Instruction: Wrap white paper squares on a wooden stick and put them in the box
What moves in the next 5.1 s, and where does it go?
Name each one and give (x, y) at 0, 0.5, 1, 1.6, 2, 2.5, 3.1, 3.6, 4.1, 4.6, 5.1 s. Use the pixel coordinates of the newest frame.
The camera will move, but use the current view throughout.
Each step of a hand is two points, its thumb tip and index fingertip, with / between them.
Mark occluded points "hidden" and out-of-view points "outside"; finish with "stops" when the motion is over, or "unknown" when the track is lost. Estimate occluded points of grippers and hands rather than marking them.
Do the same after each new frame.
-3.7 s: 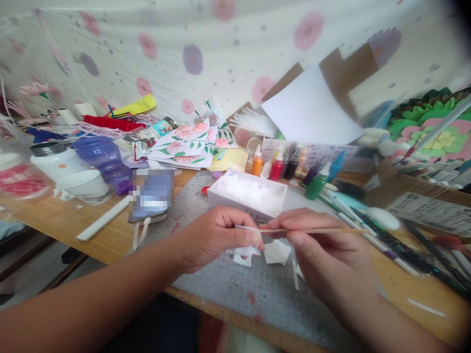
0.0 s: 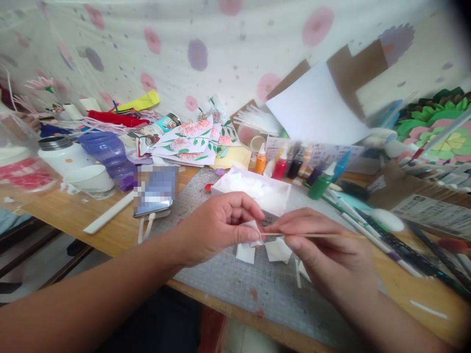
thin wooden stick: (313, 235) (313, 233) (312, 235) (318, 232) (318, 234) (318, 224) (319, 225) (320, 226) (320, 228) (319, 227) (314, 226)
white paper square: (253, 233) (254, 234) (255, 233) (261, 223) (260, 223) (259, 228) (263, 231) (262, 232) (262, 233) (262, 234) (265, 231)
left hand: (264, 236)/(261, 222) (267, 239)/(261, 224) (267, 241)/(261, 221) (264, 224)/(252, 232) (266, 229)/(259, 237) (269, 229)/(257, 237) (272, 233)/(259, 241) (271, 237)/(258, 243) (272, 238)/(259, 244) (271, 239)/(259, 244) (268, 237)/(258, 243)
right hand: (284, 239)/(280, 237) (285, 239)/(282, 235) (282, 239)/(280, 237) (287, 234)/(282, 233) (286, 234)/(281, 233) (294, 229)/(291, 227) (297, 231)/(292, 230) (297, 232)/(295, 230) (296, 235)/(295, 230) (292, 234)/(289, 234) (285, 230)/(281, 231)

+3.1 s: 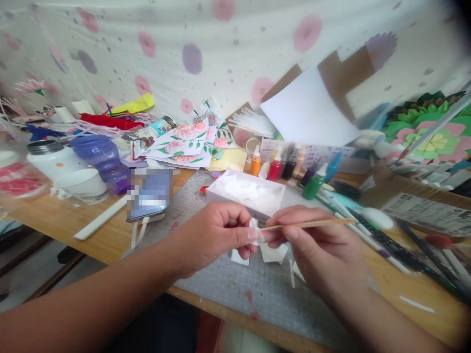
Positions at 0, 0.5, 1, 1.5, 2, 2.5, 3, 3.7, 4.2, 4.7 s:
thin wooden stick: (308, 225) (309, 225) (308, 227) (308, 227) (303, 225) (304, 224) (300, 196) (302, 228) (304, 224) (301, 231)
white paper square: (255, 231) (254, 233) (254, 234) (255, 235) (257, 232) (258, 230) (249, 215) (255, 220) stops
left hand: (264, 233)/(252, 242) (263, 237)/(251, 244) (264, 238)/(252, 244) (264, 240)/(252, 245) (261, 237)/(252, 244) (261, 232)/(255, 236) (248, 216)/(239, 225) (257, 222)/(255, 232) (256, 223)/(258, 235) (260, 220)/(256, 232)
right hand: (287, 231)/(282, 230) (287, 232)/(284, 230) (286, 235)/(284, 230) (283, 234)/(279, 234) (277, 230)/(272, 231) (278, 228)/(272, 230) (286, 197)/(283, 197) (277, 229)/(269, 228) (282, 226)/(274, 225) (276, 233)/(271, 231)

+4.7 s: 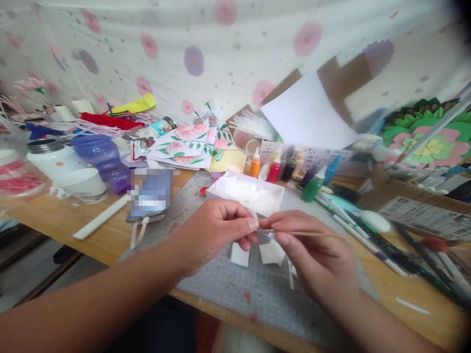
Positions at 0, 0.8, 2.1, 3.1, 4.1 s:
thin wooden stick: (300, 233) (311, 222) (298, 232) (299, 201) (319, 217)
white paper square: (254, 224) (259, 229) (259, 230) (256, 205) (252, 223)
left hand: (260, 222)/(256, 233) (260, 234)/(254, 245) (260, 234)/(254, 246) (248, 215)/(244, 227) (249, 229)/(257, 217)
right hand: (276, 235)/(271, 233) (292, 227)/(286, 223) (273, 235)/(266, 235) (283, 201)/(277, 203) (294, 215)/(290, 213)

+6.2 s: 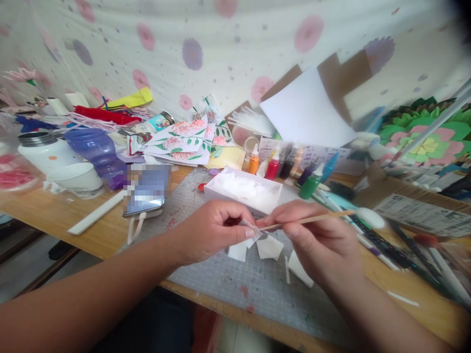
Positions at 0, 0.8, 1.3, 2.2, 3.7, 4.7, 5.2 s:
thin wooden stick: (307, 220) (302, 213) (303, 190) (310, 187) (277, 222) (290, 223) (300, 238)
white paper square: (252, 232) (253, 217) (239, 190) (247, 195) hidden hidden hidden
white paper square: (238, 251) (238, 251) (238, 251) (238, 251) (236, 243) (234, 239) (241, 245)
left hand: (259, 232)/(251, 241) (248, 205)/(238, 220) (237, 200)/(234, 204) (258, 202)/(251, 201) (235, 238)/(239, 244) (238, 237)/(238, 238) (248, 245)/(245, 247)
right hand: (284, 228)/(280, 225) (280, 218)/(275, 222) (288, 190)/(283, 197) (300, 186)/(298, 191) (262, 228)/(257, 235) (269, 231)/(265, 236) (270, 242)/(269, 240)

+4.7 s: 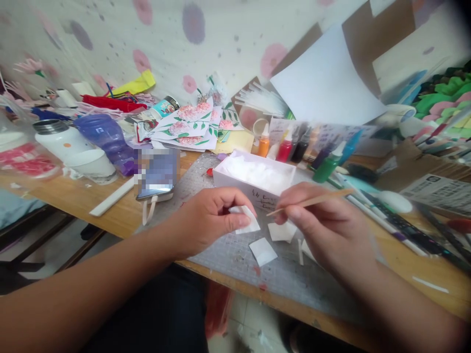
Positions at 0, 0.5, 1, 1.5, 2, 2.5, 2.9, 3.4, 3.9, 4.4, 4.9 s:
thin wooden stick: (309, 202) (323, 216) (319, 220) (309, 216) (318, 216) (317, 214) (317, 215) (317, 208) (308, 212) (313, 205) (321, 193)
white paper square: (245, 220) (254, 226) (256, 230) (257, 226) (254, 227) (255, 228) (255, 230) (262, 215) (265, 218) (262, 212) (267, 199)
thin white paper square: hidden hidden hidden hidden hidden hidden hidden hidden hidden (255, 209) (244, 189)
left hand: (250, 219)/(249, 219) (261, 225)/(257, 228) (262, 232)/(261, 233) (265, 227)/(252, 213) (264, 227)/(251, 221) (264, 229)/(251, 221) (265, 231)/(252, 220) (261, 213)/(239, 214) (268, 216)/(261, 222) (258, 210)/(256, 218) (240, 189)/(236, 196)
right hand: (284, 211)/(280, 216) (286, 222)/(287, 219) (281, 227)/(279, 227) (280, 222)/(277, 223) (288, 224)/(285, 222) (286, 222)/(283, 220) (283, 221)/(282, 222) (284, 215)/(280, 218) (279, 216)/(275, 217) (283, 209)/(280, 214) (291, 196)/(288, 199)

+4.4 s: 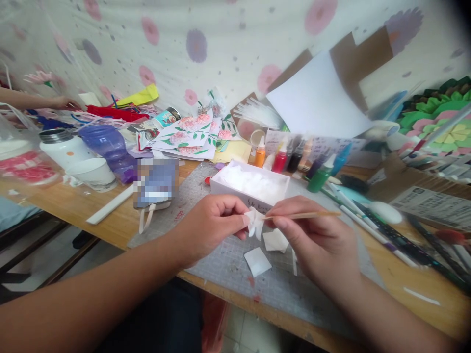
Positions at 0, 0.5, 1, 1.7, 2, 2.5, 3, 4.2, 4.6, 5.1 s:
thin wooden stick: (302, 216) (310, 204) (306, 199) (303, 202) (295, 197) (299, 202) (312, 214) (310, 215) (323, 220) (312, 232)
white paper square: (255, 222) (261, 210) (258, 213) (256, 207) (255, 205) (253, 210) (249, 215) (256, 217) (251, 214) (255, 226)
thin white paper square: (249, 219) (240, 199) (247, 193) (245, 188) (231, 173) hidden hidden hidden hidden hidden
left hand: (252, 220)/(250, 228) (236, 198)/(232, 206) (252, 196)/(247, 194) (249, 191)/(242, 197) (236, 180)/(236, 182) (261, 208)/(255, 211) (265, 211)/(258, 223) (261, 212)/(254, 216) (258, 215)/(256, 219) (261, 230)/(261, 234)
right hand: (275, 220)/(272, 224) (283, 207)/(280, 209) (285, 204)/(283, 207) (281, 206)/(280, 209) (277, 199)/(277, 205) (277, 208)/(278, 211) (286, 219)/(286, 215) (280, 218)/(276, 219) (289, 225)/(291, 219) (277, 234)/(273, 229)

